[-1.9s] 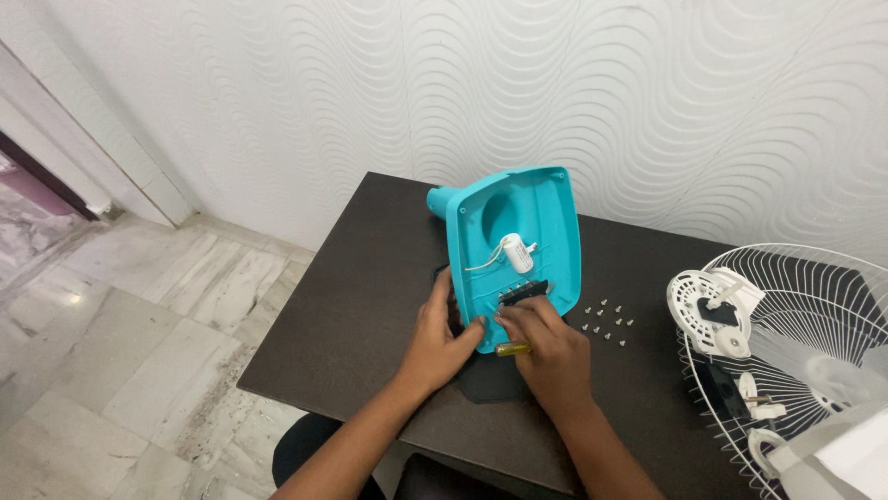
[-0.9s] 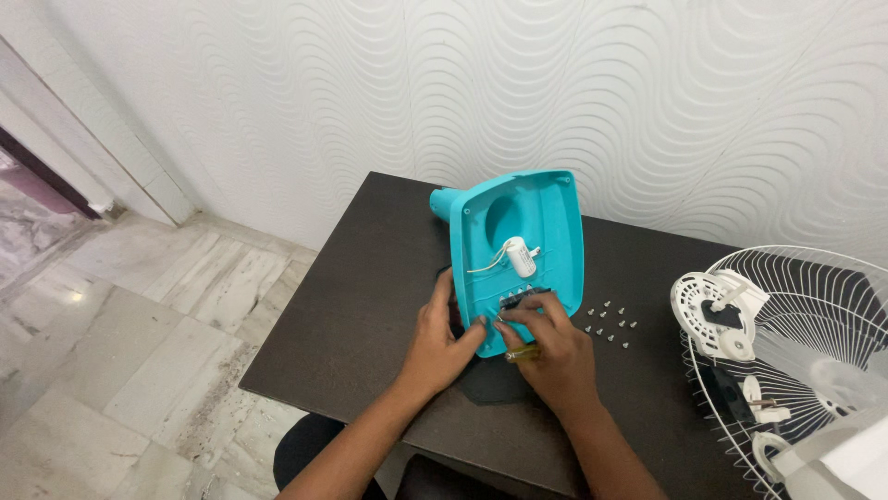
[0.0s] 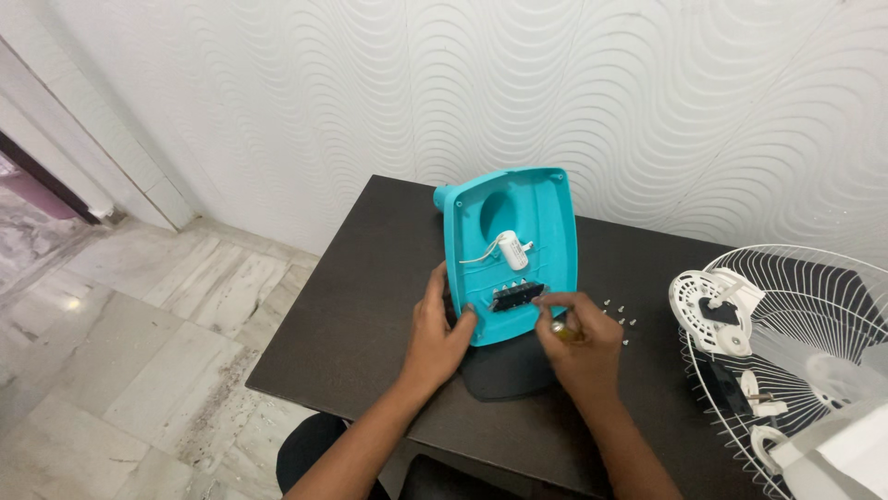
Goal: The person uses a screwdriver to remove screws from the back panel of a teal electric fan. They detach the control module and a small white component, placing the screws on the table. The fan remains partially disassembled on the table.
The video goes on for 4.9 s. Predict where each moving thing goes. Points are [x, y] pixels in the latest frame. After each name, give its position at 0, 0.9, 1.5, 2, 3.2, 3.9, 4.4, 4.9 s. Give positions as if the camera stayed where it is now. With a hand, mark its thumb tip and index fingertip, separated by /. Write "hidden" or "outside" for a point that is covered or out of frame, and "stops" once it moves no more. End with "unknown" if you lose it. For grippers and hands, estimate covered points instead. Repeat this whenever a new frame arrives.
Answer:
yellow screwdriver: [566, 332] [641, 341] [653, 323] [523, 333] [537, 348] [585, 305] [578, 287] [572, 282]
black switch module with white buttons: [516, 296] [516, 296] [516, 296] [507, 299] [501, 315] [519, 307] stops
left hand: [469, 308]/[454, 258] [466, 304]/[448, 259] [466, 306]/[449, 261] [468, 301]/[461, 272] [464, 293]/[419, 244] [512, 260]/[526, 213] [528, 257]/[521, 240] [530, 258]/[521, 247]
right hand: [542, 312]/[542, 298] [662, 348]/[654, 340] [637, 330]/[635, 304] [511, 322]/[516, 290] [509, 339]/[519, 305] [570, 300]/[579, 296] [563, 285]/[566, 269] [557, 276]/[558, 263]

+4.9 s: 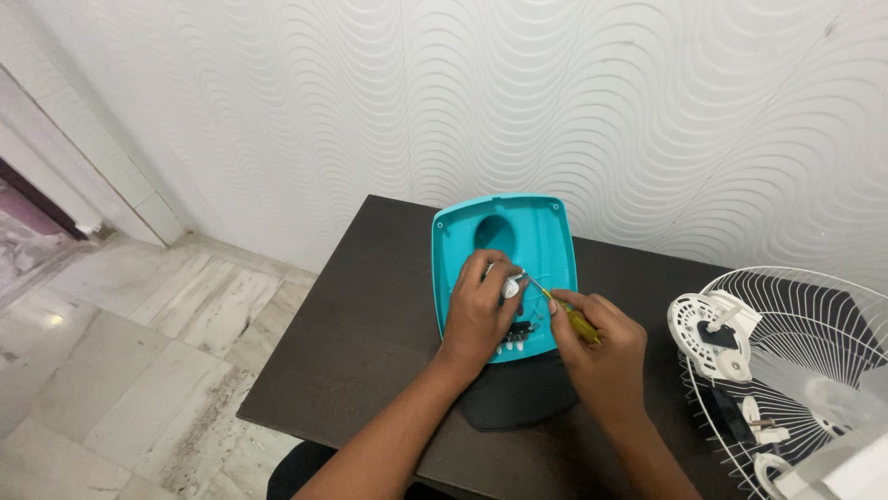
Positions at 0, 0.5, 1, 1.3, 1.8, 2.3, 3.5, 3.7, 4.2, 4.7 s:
yellow screwdriver: [568, 311] [557, 314] [541, 296] [535, 293] [537, 295] [538, 293] [551, 311] [545, 309] [550, 313] [551, 317]
right hand: [553, 305]/[553, 291] [545, 305]/[551, 307] [541, 310]/[549, 294] [538, 315]/[541, 292] [539, 312]/[548, 300] [538, 306]/[554, 311] [537, 309]/[554, 315] [539, 316]/[545, 300] stops

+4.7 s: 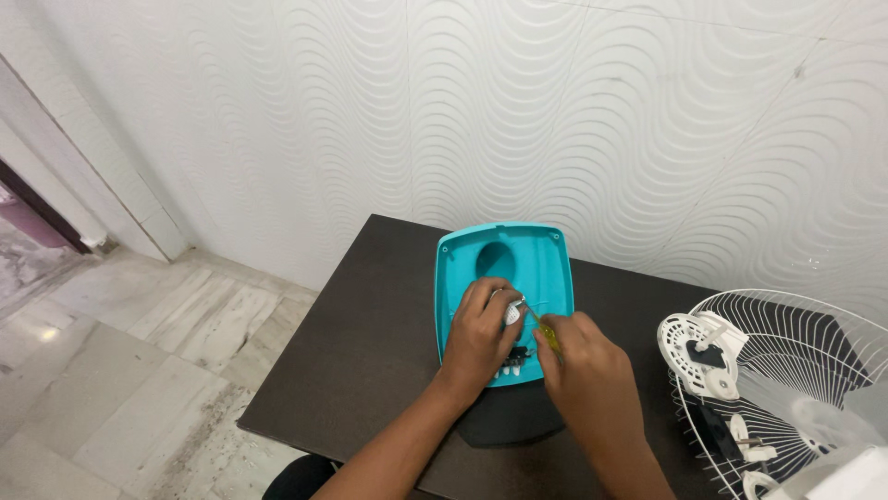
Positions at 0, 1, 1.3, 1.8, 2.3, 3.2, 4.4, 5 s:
yellow screwdriver: [548, 333] [546, 334] [551, 336] [555, 341] [593, 353] [577, 343] stops
white capacitor with wires: [509, 311] [509, 311] [509, 309] [510, 311] [516, 314] [531, 339] [546, 349] [539, 341]
left hand: [522, 312]/[518, 297] [523, 311]/[518, 297] [524, 312]/[518, 297] [526, 314]/[522, 299] [536, 322]/[530, 311] [558, 357]/[553, 341] [547, 369]/[561, 347] [557, 354]/[549, 346]
right hand: [536, 334]/[546, 322] [539, 337]/[540, 321] [543, 340]/[541, 321] [542, 342]/[544, 325] [578, 345]/[580, 329] [552, 357]/[556, 333] [559, 359]/[561, 351] [556, 358]/[557, 349]

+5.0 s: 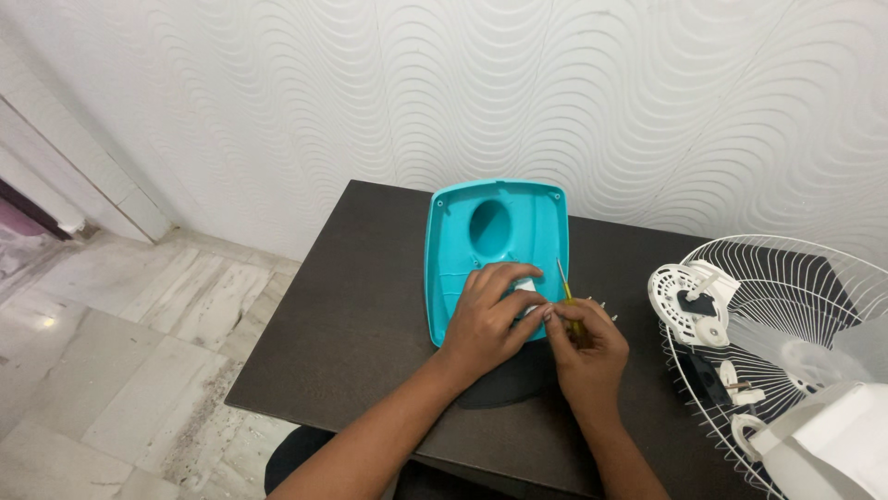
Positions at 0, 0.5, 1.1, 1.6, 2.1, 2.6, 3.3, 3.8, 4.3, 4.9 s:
yellow screwdriver: [569, 300] [567, 299] [571, 299] [568, 302] [569, 303] [571, 303] [568, 306] [571, 309] [564, 320] [624, 300]
white capacitor with wires: [529, 299] [526, 303] [533, 309] [529, 312] [530, 310] [528, 309] [532, 311] [539, 324] [537, 345] [518, 361]
small silver screw: hidden hidden [549, 306] hidden hidden hidden [549, 308] [538, 297] [526, 285] hidden
left hand: [547, 311]/[539, 303] [544, 311]/[535, 303] [545, 313]/[541, 300] [545, 313]/[536, 300] [542, 312]/[534, 297] [545, 314]/[539, 297] [548, 316]/[539, 299] [534, 306]/[530, 296] [528, 290]/[523, 278] [543, 309]/[545, 294]
right hand: [547, 314]/[548, 306] [546, 315]/[550, 304] [546, 314]/[548, 305] [544, 316]/[545, 304] [543, 315]/[544, 303] [541, 318]/[541, 296] [547, 313]/[543, 303] [546, 319]/[547, 304] [558, 339]/[549, 334] [596, 318]/[591, 296]

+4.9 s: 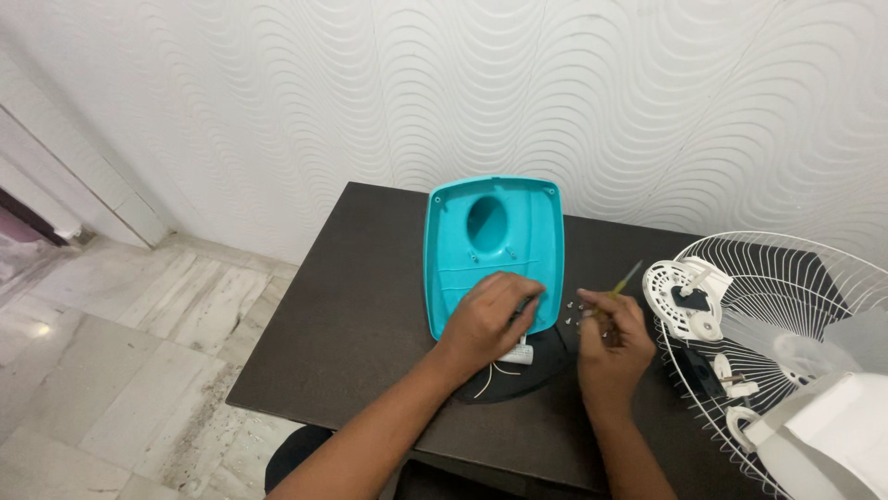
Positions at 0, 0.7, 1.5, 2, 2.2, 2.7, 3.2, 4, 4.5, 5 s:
yellow screwdriver: [615, 293] [659, 325] [659, 326] [607, 314] [599, 298] [520, 293] [500, 288] [516, 281] stops
left hand: [536, 303]/[538, 288] [591, 330]/[610, 314] [586, 330]/[606, 313] [379, 227]/[392, 211] [339, 236]/[356, 217] [416, 258]/[417, 239] [448, 282]/[442, 252] [453, 284]/[452, 260] [476, 315]/[454, 261] [475, 319]/[455, 264]
right hand: [588, 312]/[583, 289] [627, 352]/[622, 331] [628, 350]/[623, 334] [620, 331]/[596, 299] [603, 315]/[584, 288] [506, 330]/[506, 305] [496, 328]/[495, 303] [502, 317]/[507, 294] stops

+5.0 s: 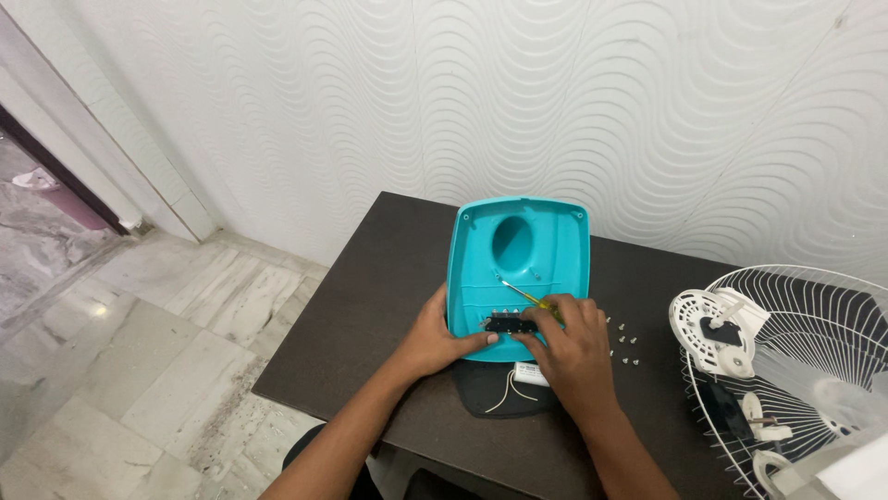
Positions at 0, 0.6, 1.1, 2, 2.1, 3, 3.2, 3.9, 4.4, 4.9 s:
yellow screwdriver: [537, 301] [563, 299] [562, 300] [559, 301] [558, 302] [559, 305] [558, 305] [658, 307] [628, 368] [624, 366]
left hand: [495, 338]/[479, 281] [492, 329]/[453, 257] [494, 333]/[451, 253] [497, 346]/[497, 305] [496, 341]/[495, 311] stops
right hand: [516, 339]/[529, 315] [532, 337]/[547, 315] [534, 332]/[548, 314] [536, 329]/[548, 314] [536, 329]/[549, 313] [535, 329]/[546, 312] [535, 328]/[545, 312] [642, 324]/[656, 278] [612, 376]/[618, 365] [605, 376]/[612, 361]

